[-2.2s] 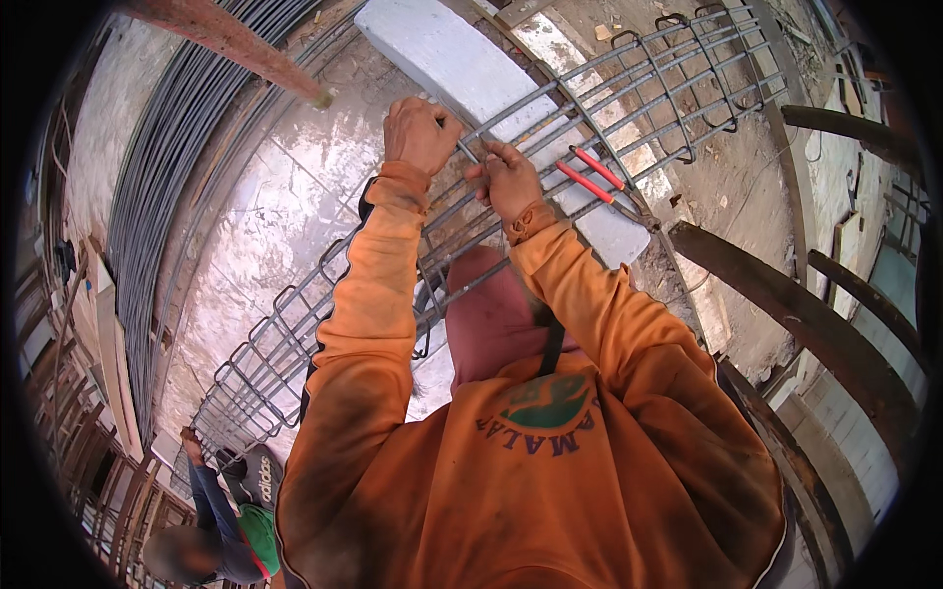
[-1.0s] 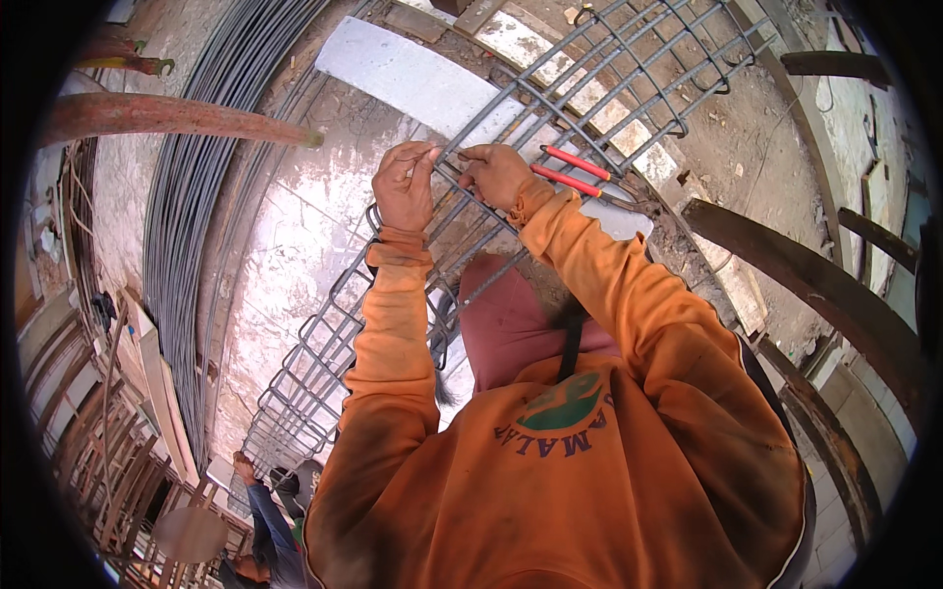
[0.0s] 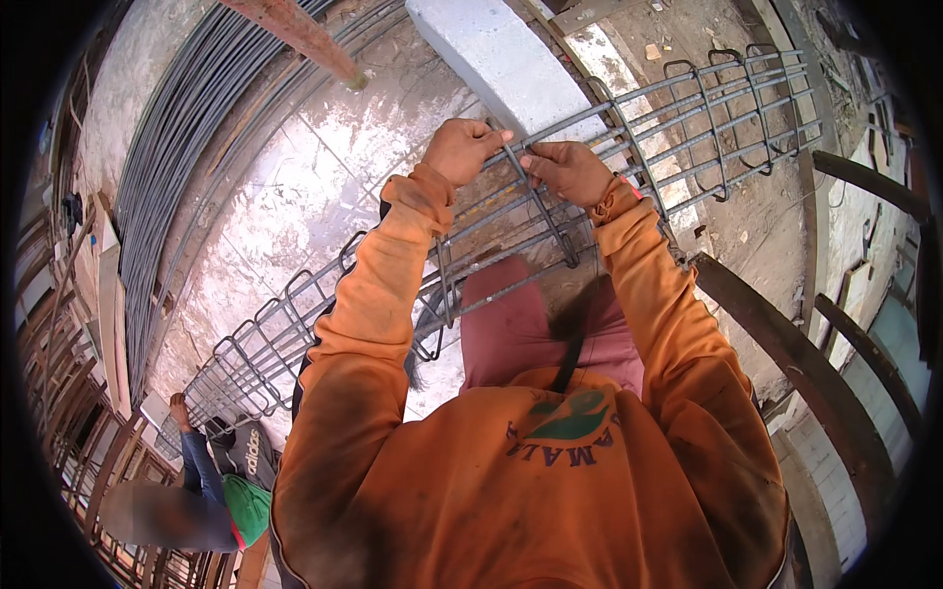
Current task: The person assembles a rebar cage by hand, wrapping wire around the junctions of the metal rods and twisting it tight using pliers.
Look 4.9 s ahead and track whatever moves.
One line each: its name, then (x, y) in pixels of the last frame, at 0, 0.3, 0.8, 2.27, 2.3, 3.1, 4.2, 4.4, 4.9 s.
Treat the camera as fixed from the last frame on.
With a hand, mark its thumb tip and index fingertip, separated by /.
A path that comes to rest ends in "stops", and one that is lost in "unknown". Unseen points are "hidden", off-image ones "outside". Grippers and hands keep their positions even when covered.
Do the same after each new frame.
thin tie wire: (514, 147) (513, 153) (507, 162) (513, 160) (512, 160) (515, 157) (532, 166) (523, 161) (512, 155)
left hand: (509, 134)/(494, 153) (515, 135)/(496, 155) (492, 153)/(501, 168) (503, 164)/(509, 176) (502, 165)/(508, 176) (496, 159)/(520, 172) (522, 181)/(521, 188) (476, 162)/(503, 148) (510, 148)/(510, 144)
right hand: (519, 162)/(529, 177) (504, 186)/(530, 182) (502, 170)/(529, 168) (503, 169)/(541, 175) (501, 169)/(540, 175) (506, 168)/(543, 171) (541, 157)/(529, 164) (545, 162)/(525, 166) (504, 184)/(494, 192)

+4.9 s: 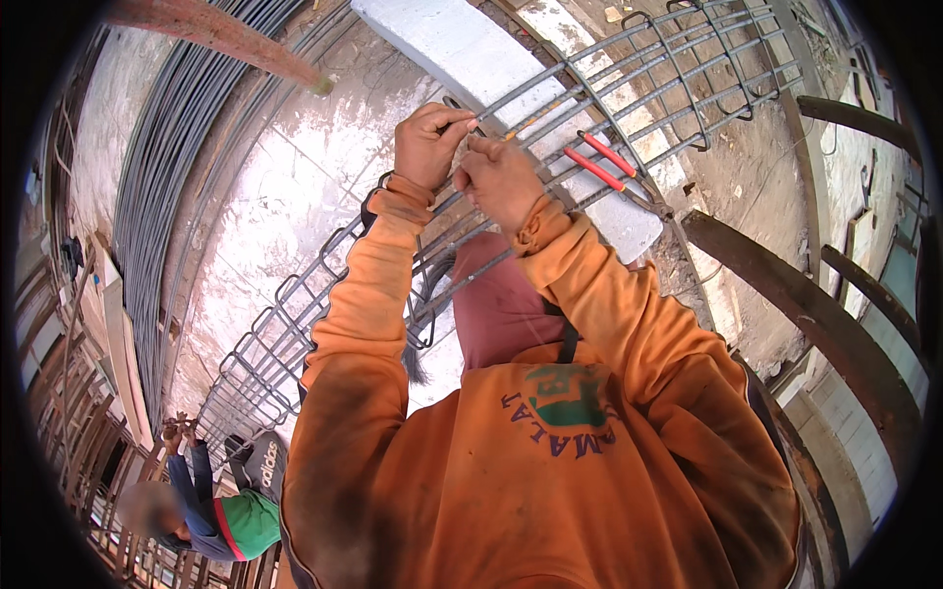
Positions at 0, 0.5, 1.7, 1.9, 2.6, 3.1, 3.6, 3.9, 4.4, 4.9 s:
red-handled pliers: (614, 172) (614, 172) (614, 172) (614, 172) (614, 172) (614, 172) (614, 172) (621, 176) (656, 315) (578, 278)
thin tie wire: (471, 130) (475, 122) (474, 123) (471, 123) (471, 108) (474, 120) (474, 120) (474, 120) hidden hidden
left hand: (470, 124)/(470, 120) (463, 138)/(465, 131) (462, 129)/(464, 124) (457, 119)/(462, 116) (445, 99)/(455, 73) (438, 176)/(440, 149) (572, 285)/(580, 261) (601, 265)/(592, 222) (635, 308)/(648, 280) (506, 219)/(511, 195)
right hand: (466, 158)/(459, 169) (481, 110)/(498, 113) (482, 127)/(488, 118) (484, 124)/(502, 129) (503, 125)/(478, 114) (475, 121)/(491, 119) (635, 215)/(651, 180) (640, 218)/(650, 188) (669, 329)/(689, 268) (666, 327)/(677, 283)

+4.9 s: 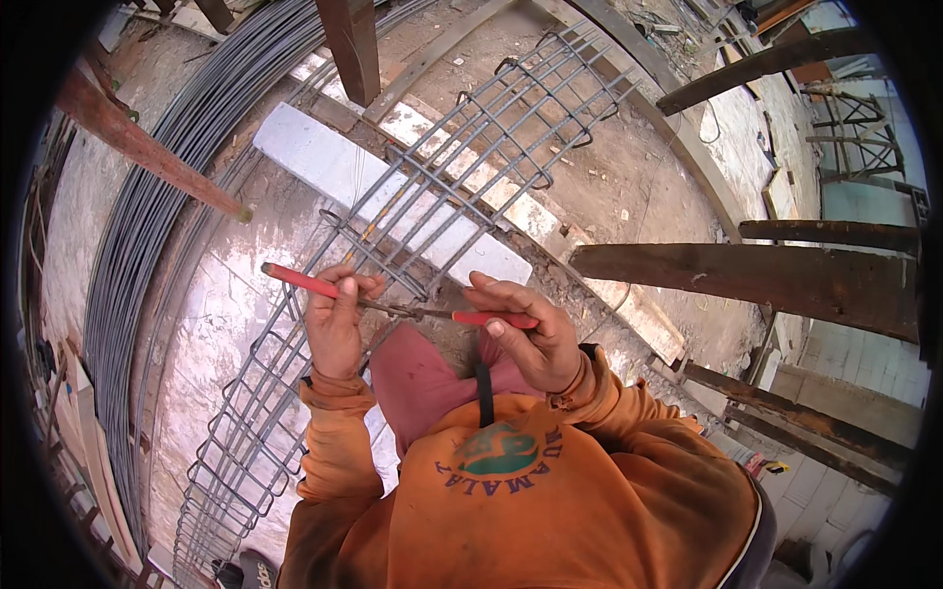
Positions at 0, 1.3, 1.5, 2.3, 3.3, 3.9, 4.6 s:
red-handled pliers: (401, 309) (322, 228) (323, 222) (317, 200) (319, 200) (306, 188) (318, 185)
left hand: (351, 284)/(354, 267) (314, 183)/(310, 176) (323, 181)/(316, 183) (336, 242)/(328, 203) (340, 246)/(341, 219) (329, 239)/(329, 214) (344, 248)/(344, 220)
right hand: (492, 327)/(481, 284) (337, 200)/(336, 154) (289, 176)/(309, 121) (288, 124)/(282, 137) (307, 119)/(291, 135) (287, 100)/(275, 125) (345, 100)/(316, 125)

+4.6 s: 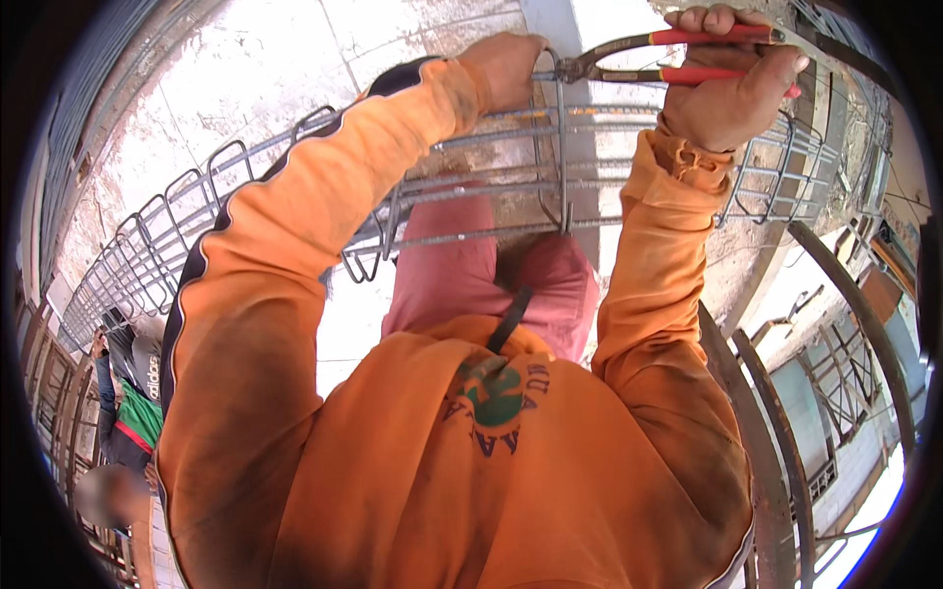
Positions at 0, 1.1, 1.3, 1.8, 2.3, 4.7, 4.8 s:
red-handled pliers: (656, 57) (618, 3) (618, 15) (638, 13) (620, 1) (587, 52) (593, 46)
thin tie wire: (560, 74) (552, 64) (538, 61) (553, 65) (553, 65) hidden hidden
left hand: (523, 84)/(544, 53) (534, 94)/(547, 65) (545, 105)/(548, 71) (535, 99)/(553, 54) (535, 95)/(542, 46) (641, 30)/(665, 35) (641, 33)/(665, 38)

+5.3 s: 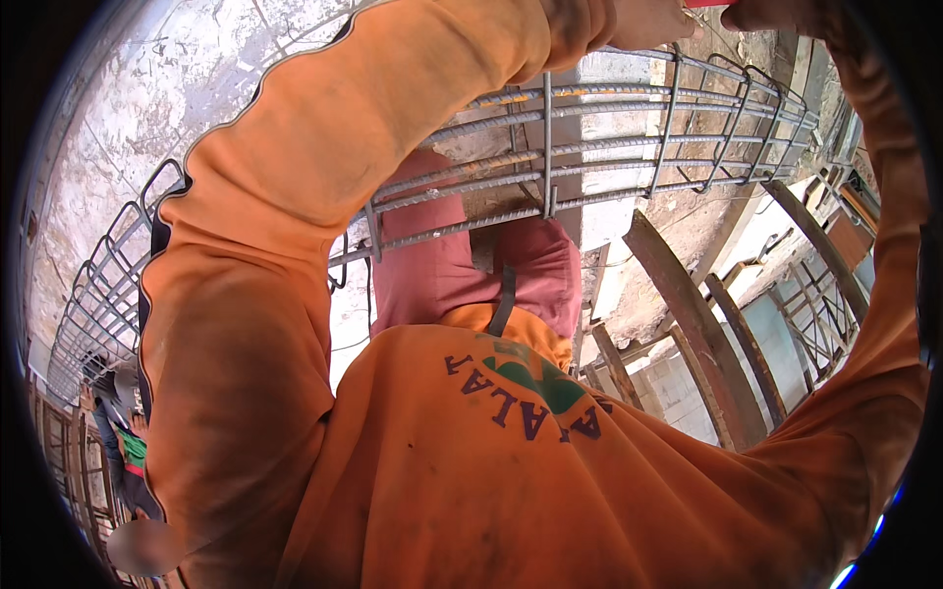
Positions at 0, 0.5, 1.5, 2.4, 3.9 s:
red-handled pliers: (693, 4) (581, 24) (602, 3) (610, 13) (570, 273)
left hand: (694, 33)/(665, 2) (692, 24)/(686, 14) outside (707, 36)/(689, 20) (481, 69)/outside
right hand: (737, 25)/(726, 3) outside outside outside (580, 340)/(571, 305)

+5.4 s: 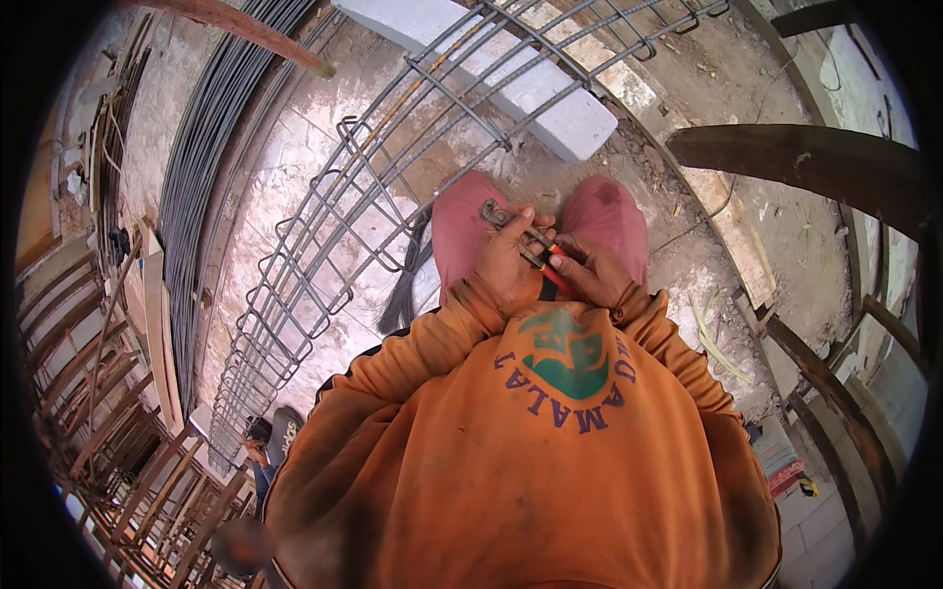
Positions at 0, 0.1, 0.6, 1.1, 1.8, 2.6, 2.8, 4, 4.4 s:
red-handled pliers: (533, 247) (533, 251) (531, 240) (575, 203) (552, 155) (473, 179) (494, 182) (452, 194) (446, 204)
left hand: (526, 213)/(534, 213) (525, 212)/(538, 212) (512, 180)/(537, 186) (585, 157)/(590, 167) (554, 100)/(568, 119) (467, 109)/(486, 119) (436, 115)/(465, 116) (455, 166)/(481, 122) (466, 209)/(471, 145)
right hand: (556, 262)/(552, 238) (565, 248)/(556, 232) (583, 226)/(564, 219) (579, 205)/(575, 184) (598, 166)/(593, 175) (535, 169)/(537, 172) (531, 155)/(529, 160) (566, 138)/(572, 148) (568, 191)/(569, 195)

